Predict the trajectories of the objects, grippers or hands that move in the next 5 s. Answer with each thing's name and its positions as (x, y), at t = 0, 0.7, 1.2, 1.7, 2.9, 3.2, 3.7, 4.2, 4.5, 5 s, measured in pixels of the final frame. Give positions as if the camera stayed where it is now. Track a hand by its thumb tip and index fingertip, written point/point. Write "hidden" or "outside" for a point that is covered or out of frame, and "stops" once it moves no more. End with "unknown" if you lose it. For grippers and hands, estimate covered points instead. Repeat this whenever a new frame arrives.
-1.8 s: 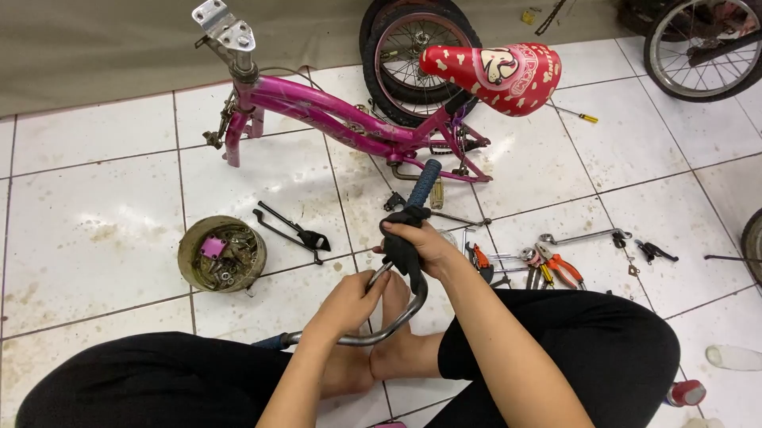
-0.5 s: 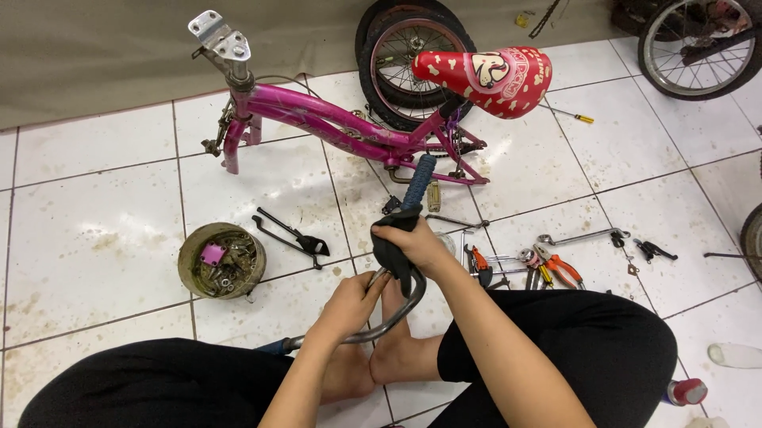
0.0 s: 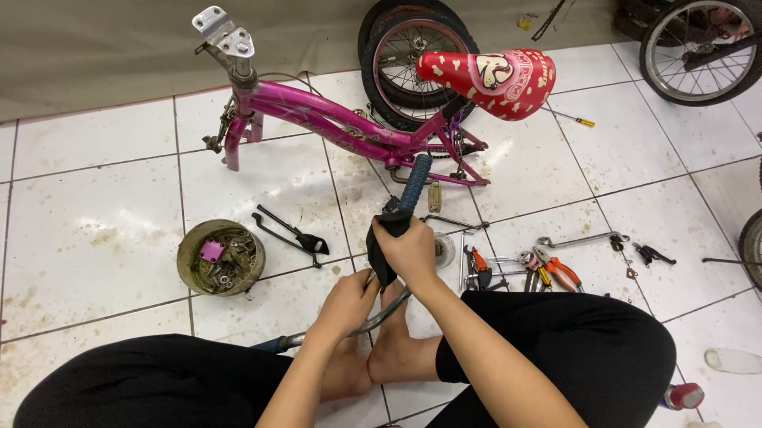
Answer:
metal bicycle handlebar with blue grips: (387, 287) (363, 269) (350, 245) (360, 258) (385, 268) (384, 273) (386, 270) (382, 274) (400, 295) (386, 286)
black cloth rag: (383, 243) (379, 240) (414, 211) (357, 225) (399, 213) (385, 225) (401, 200) (381, 214) (404, 238) (401, 223)
left hand: (374, 279)/(373, 278) (356, 264)/(356, 282) (336, 239)/(339, 268) (331, 240)/(348, 281) (378, 258)/(384, 286) (368, 264)/(372, 287) (372, 256)/(378, 277) (368, 255)/(375, 280) (388, 272)/(378, 309) (380, 268)/(367, 295)
right hand: (375, 215)/(387, 235) (375, 222)/(373, 232) (416, 189)/(426, 201) (363, 227)/(368, 231) (457, 178)/(413, 179) (366, 237)/(373, 227) (472, 179)/(405, 177) (386, 222)/(387, 205) (392, 235)/(380, 235) (370, 220)/(384, 238)

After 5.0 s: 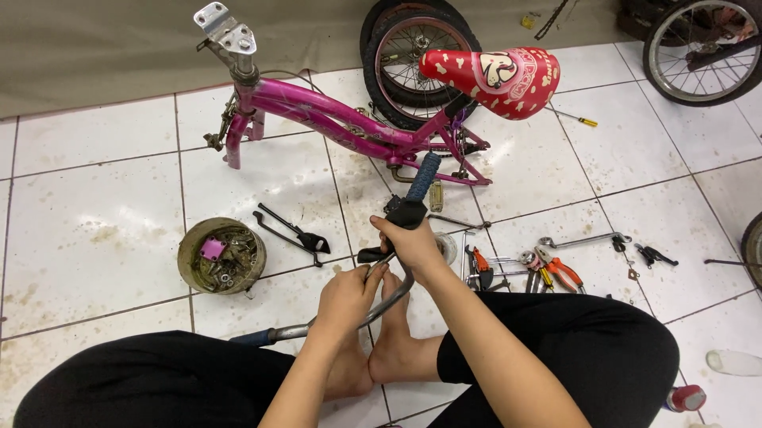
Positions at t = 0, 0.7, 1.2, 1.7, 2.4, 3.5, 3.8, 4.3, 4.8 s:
metal bicycle handlebar with blue grips: (386, 285) (400, 295) (382, 286) (368, 270) (387, 281) (365, 259) (349, 253) (323, 245) (354, 228)
black cloth rag: (401, 222) (411, 226) (395, 222) (413, 206) (410, 216) (392, 235) (389, 245) (379, 263) (418, 232)
left hand: (380, 267)/(367, 294) (383, 266)/(381, 303) (376, 263)/(372, 292) (352, 245)/(354, 278) (382, 266)/(379, 295) (351, 253)/(357, 285) (313, 253)/(335, 285) (261, 268)/(303, 277) (360, 257)/(349, 283)
right hand: (370, 219)/(384, 237) (383, 226)/(395, 231) (370, 218)/(381, 238) (394, 194)/(398, 188) (418, 185)/(412, 225) (404, 198)/(395, 236) (402, 202)/(381, 234) (400, 225)/(372, 248) (430, 191)/(418, 218)

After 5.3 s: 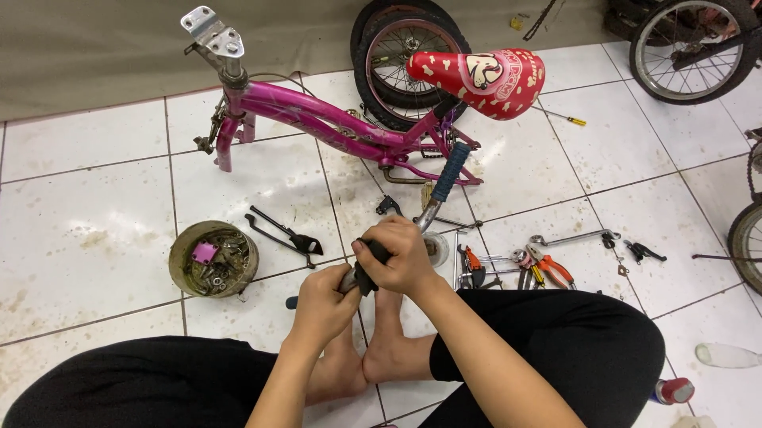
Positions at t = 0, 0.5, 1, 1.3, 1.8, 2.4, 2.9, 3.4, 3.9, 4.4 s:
metal bicycle handlebar with blue grips: (383, 250) (359, 245) (367, 245) (364, 244) (365, 245) (372, 260) (369, 262) (357, 251) (309, 233) (358, 252)
black cloth rag: (370, 262) (440, 194) (433, 199) (433, 198) (434, 195) (430, 216) (428, 217) (408, 213) (350, 283) (409, 224)
left hand: (354, 284)/(347, 296) (348, 264)/(332, 296) (350, 265)/(333, 303) (353, 259)/(340, 294) (355, 256)/(341, 288) (361, 263)/(354, 286) (361, 260)/(350, 287) (345, 251)/(339, 270) (293, 231)/(303, 256) (356, 252)/(344, 277)
right hand: (353, 242)/(364, 252) (478, 170)/(450, 188) (474, 159)/(437, 145) (476, 164)/(441, 158) (473, 166)/(438, 158) (450, 168)/(422, 201) (442, 178)/(422, 203) (424, 190)/(401, 203) (354, 245)/(368, 264) (466, 178)/(407, 178)

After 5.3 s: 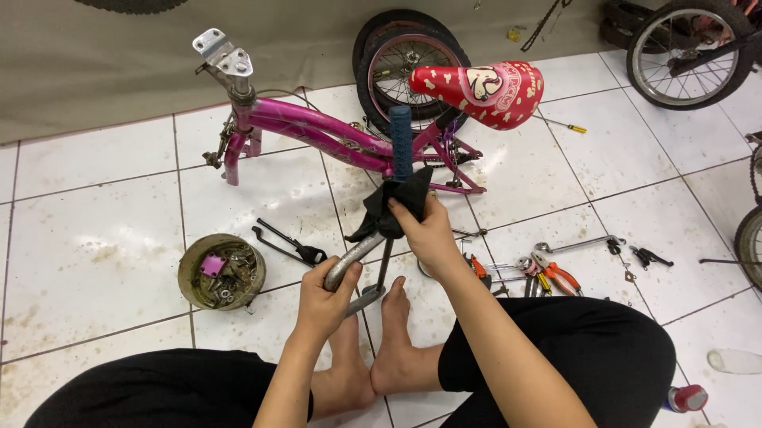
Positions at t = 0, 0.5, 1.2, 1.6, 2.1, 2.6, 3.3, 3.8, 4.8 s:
metal bicycle handlebar with blue grips: (361, 256) (363, 271) (367, 263) (365, 264) (355, 246) (375, 254) (383, 269) (364, 248) (352, 242)
black cloth rag: (393, 207) (415, 240) (402, 230) (404, 237) (385, 223) (417, 207) (448, 252) (382, 247) (364, 266)
left hand: (360, 262)/(348, 291) (368, 274)/(352, 295) (363, 266)/(343, 267) (361, 264)/(340, 256) (345, 252)/(343, 276) (376, 276)/(364, 305) (365, 263)/(357, 293) (350, 255)/(349, 269) (341, 248)/(343, 265)
right hand: (391, 204)/(395, 196) (411, 221)/(423, 222) (398, 208)/(404, 205) (402, 199)/(414, 202) (397, 183)/(406, 216) (452, 176)/(452, 156) (463, 177)/(428, 199) (414, 214)/(394, 232) (375, 220)/(370, 234)

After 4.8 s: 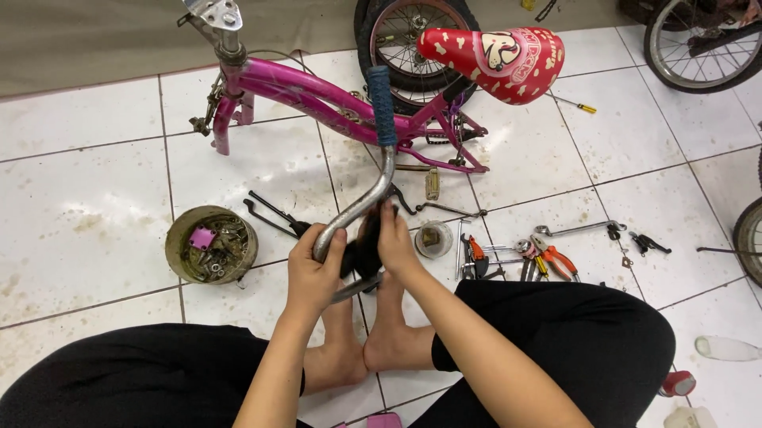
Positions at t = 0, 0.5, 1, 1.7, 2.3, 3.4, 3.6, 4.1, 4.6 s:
metal bicycle handlebar with blue grips: (351, 222) (346, 222) (318, 210) (365, 229) (372, 230) (398, 258) (419, 253) (408, 256) (399, 251)
black cloth rag: (363, 247) (369, 229) (355, 263) (403, 192) (405, 196) (417, 217) (421, 211) (423, 219) (414, 216)
left hand: (341, 229)/(342, 246) (335, 228)/(337, 248) (302, 219)/(308, 235) (367, 237)/(361, 253) (383, 248)/(367, 258) (392, 274)/(412, 302) (410, 279)/(425, 304) (392, 278)/(393, 314) (385, 271)/(393, 289)
right hand: (377, 200)/(370, 214) (407, 190)/(383, 195) (360, 225)/(363, 245) (430, 162)/(401, 153) (404, 173)/(434, 163) (476, 154)/(419, 168) (473, 158)/(429, 167) (459, 162)/(417, 162) (447, 171)/(423, 168)

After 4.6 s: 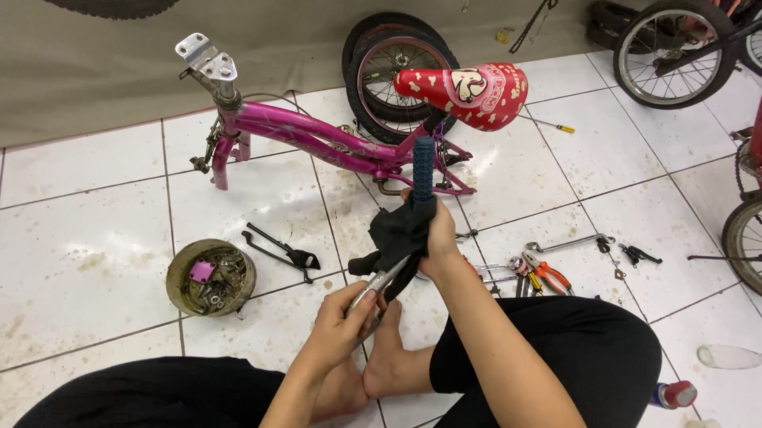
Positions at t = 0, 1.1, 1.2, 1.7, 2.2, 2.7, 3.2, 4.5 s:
metal bicycle handlebar with blue grips: (386, 273) (358, 266) (357, 265) (358, 267) (331, 239) (346, 244) (352, 254) (331, 236)
black cloth rag: (399, 239) (383, 239) (384, 240) (389, 237) (350, 277) (374, 236) (372, 240) (357, 274)
left hand: (373, 293)/(382, 311) (360, 278)/(356, 274) (358, 274)/(349, 263) (355, 279)/(343, 283) (319, 257)/(319, 278) (336, 259)/(333, 285) (349, 265)/(342, 290) (322, 254)/(324, 276)
right hand: (427, 195)/(404, 194) (419, 196)/(386, 209) (419, 197)/(387, 211) (409, 205)/(383, 222) (374, 240)/(360, 252) (401, 212)/(400, 173) (379, 214)/(369, 195) (364, 257)/(358, 253)

